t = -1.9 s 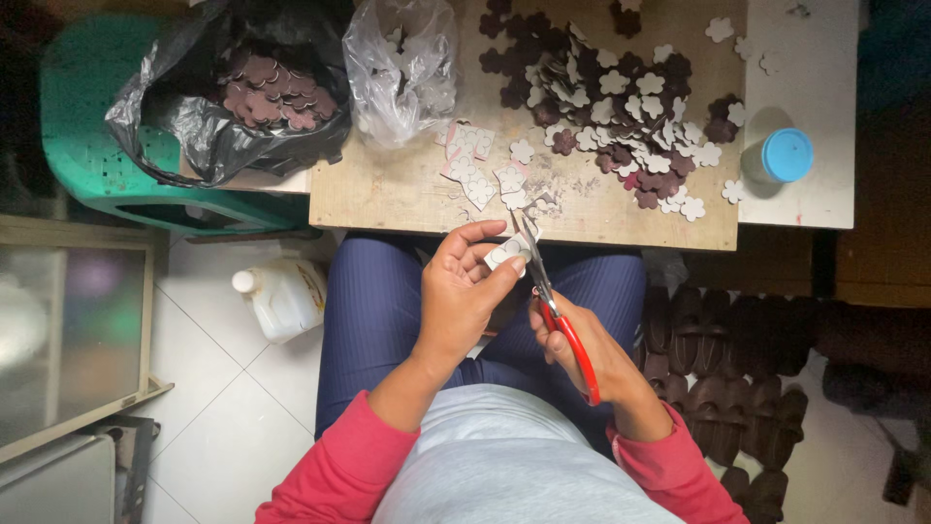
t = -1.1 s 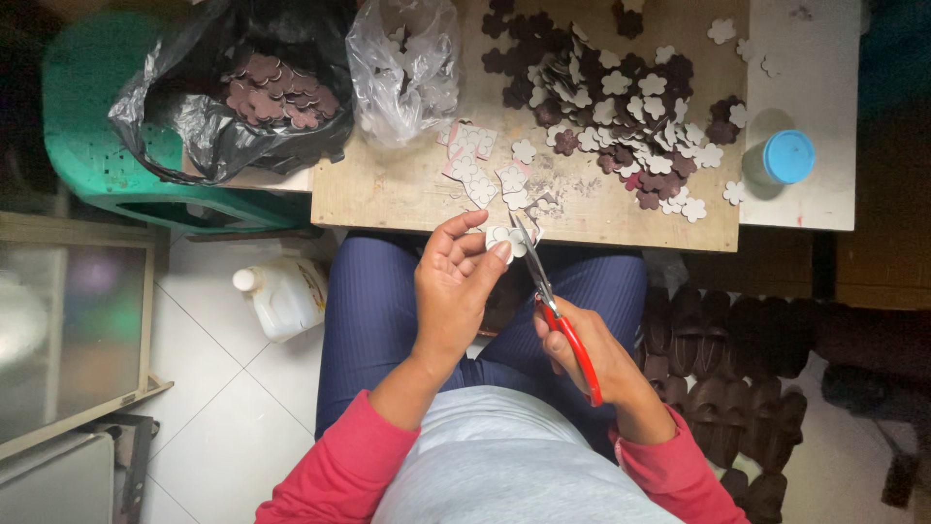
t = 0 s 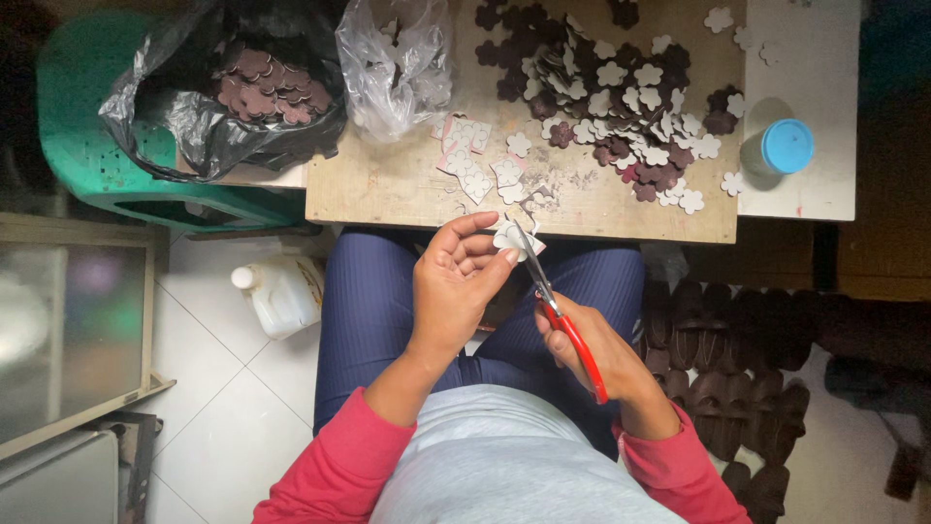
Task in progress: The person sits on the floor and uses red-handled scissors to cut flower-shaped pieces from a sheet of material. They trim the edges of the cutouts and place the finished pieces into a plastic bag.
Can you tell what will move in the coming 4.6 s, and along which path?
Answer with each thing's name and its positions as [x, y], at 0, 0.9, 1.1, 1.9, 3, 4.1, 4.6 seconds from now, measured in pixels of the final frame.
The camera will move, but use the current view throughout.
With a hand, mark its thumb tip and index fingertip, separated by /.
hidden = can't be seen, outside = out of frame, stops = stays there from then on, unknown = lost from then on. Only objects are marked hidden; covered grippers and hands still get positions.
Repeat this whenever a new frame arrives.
white flower cutout: [515, 240] [518, 244] [526, 248] [532, 250] [519, 260] [505, 248] [509, 257]
left hand: [511, 255]/[496, 217] [506, 249]/[488, 210] [514, 255]/[502, 217] [533, 266]/[523, 263] [521, 265]/[517, 240] [513, 255]/[500, 227] [519, 264]/[508, 237]
right hand: [551, 337]/[546, 332] [555, 342]/[546, 337] [557, 338]/[531, 324] [556, 336]/[519, 315] [548, 339]/[515, 302] [544, 334]/[531, 330] [549, 341]/[522, 316]

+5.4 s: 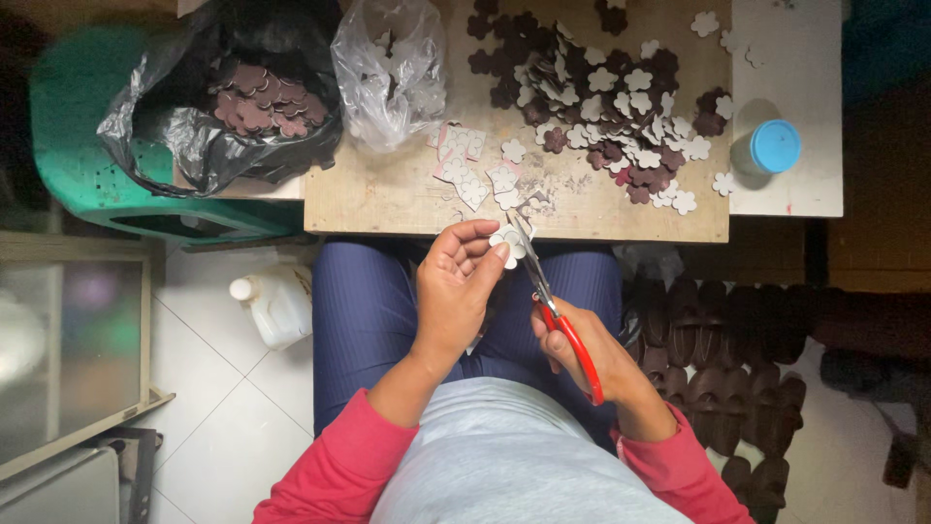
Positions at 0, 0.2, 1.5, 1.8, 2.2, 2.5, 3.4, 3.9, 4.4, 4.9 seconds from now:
red-handled scissors: [550, 307] [549, 302] [550, 305] [548, 307] [544, 305] [539, 300] [534, 293] [534, 294] [538, 296] [542, 302]
left hand: [502, 250]/[495, 224] [510, 250]/[498, 222] [499, 247]/[483, 214] [491, 245]/[472, 211] [489, 246]/[472, 214] [497, 250]/[485, 218] [516, 255]/[513, 257] [510, 247]/[503, 234] [513, 258]/[509, 235] [504, 258]/[497, 230]
right hand: [553, 337]/[542, 337] [553, 330]/[539, 329] [547, 335]/[550, 333] [543, 337]/[556, 338] [541, 334]/[533, 328] [543, 328]/[520, 317] [534, 326]/[514, 311] [532, 326]/[514, 309] [544, 329]/[512, 298] [545, 332]/[529, 322]

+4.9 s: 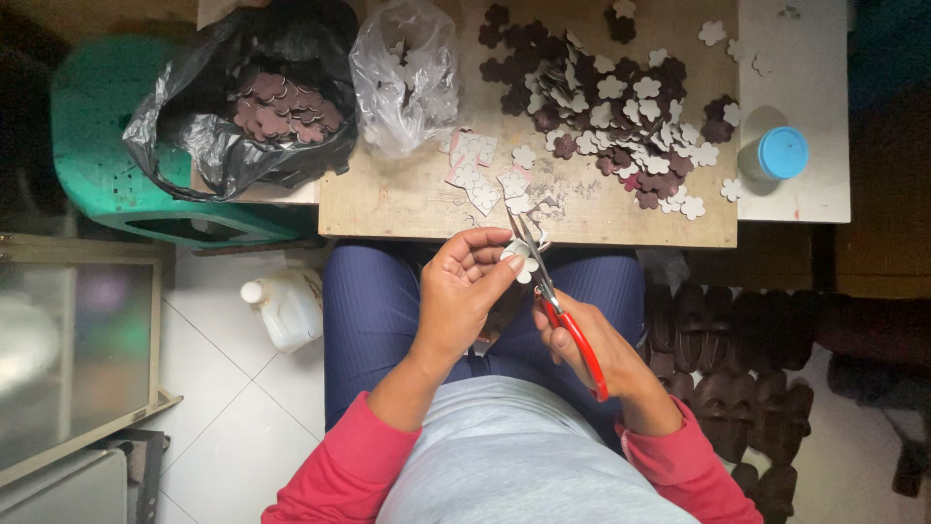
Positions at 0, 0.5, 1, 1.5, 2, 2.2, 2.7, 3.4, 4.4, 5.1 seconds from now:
white flower cutout: [519, 261] [510, 261] [502, 246] [509, 250] [503, 249] [500, 245] [505, 243] [505, 242] [511, 248] [519, 256]
left hand: [515, 262]/[508, 234] [504, 260]/[498, 232] [512, 254]/[499, 223] [516, 259]/[504, 228] [505, 257]/[494, 225] [500, 254]/[489, 222] [511, 256]/[497, 225] [505, 258]/[493, 225] [505, 256]/[496, 228] [514, 256]/[508, 244]

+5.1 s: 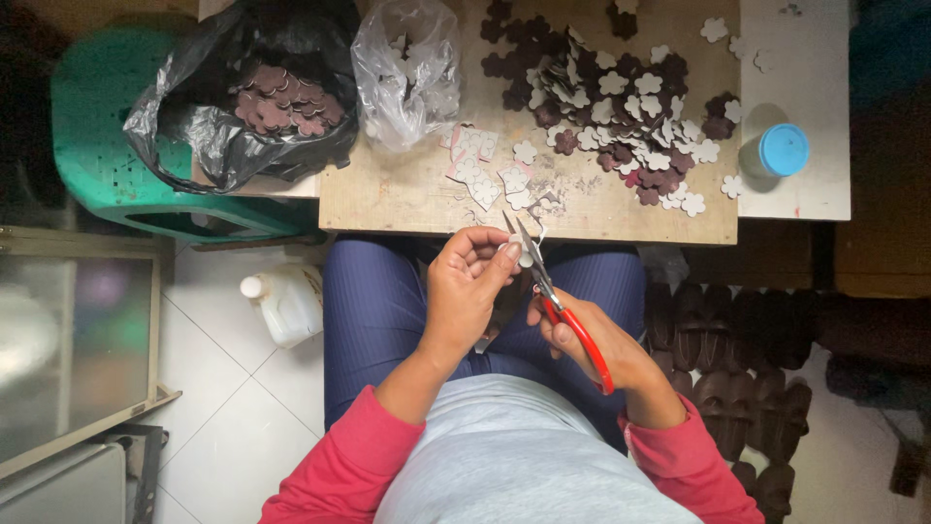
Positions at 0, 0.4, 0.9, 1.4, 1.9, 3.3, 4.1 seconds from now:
red-handled scissors: [553, 303] [554, 295] [553, 296] [553, 295] [556, 300] [566, 294] [583, 275]
white flower cutout: [519, 252] [533, 252] [528, 251] [535, 259] [532, 260] [493, 231] [428, 191]
left hand: [514, 251]/[508, 240] [532, 262]/[529, 257] [528, 258]/[524, 251] [530, 262]/[524, 245] [526, 261]/[519, 242] [483, 238]/[476, 219] [409, 202]/[376, 186]
right hand: [555, 329]/[532, 319] [561, 326]/[527, 311] [552, 325]/[540, 319] [553, 326]/[526, 290] [558, 326]/[542, 318] [560, 310]/[565, 325] [567, 282]/[579, 299]

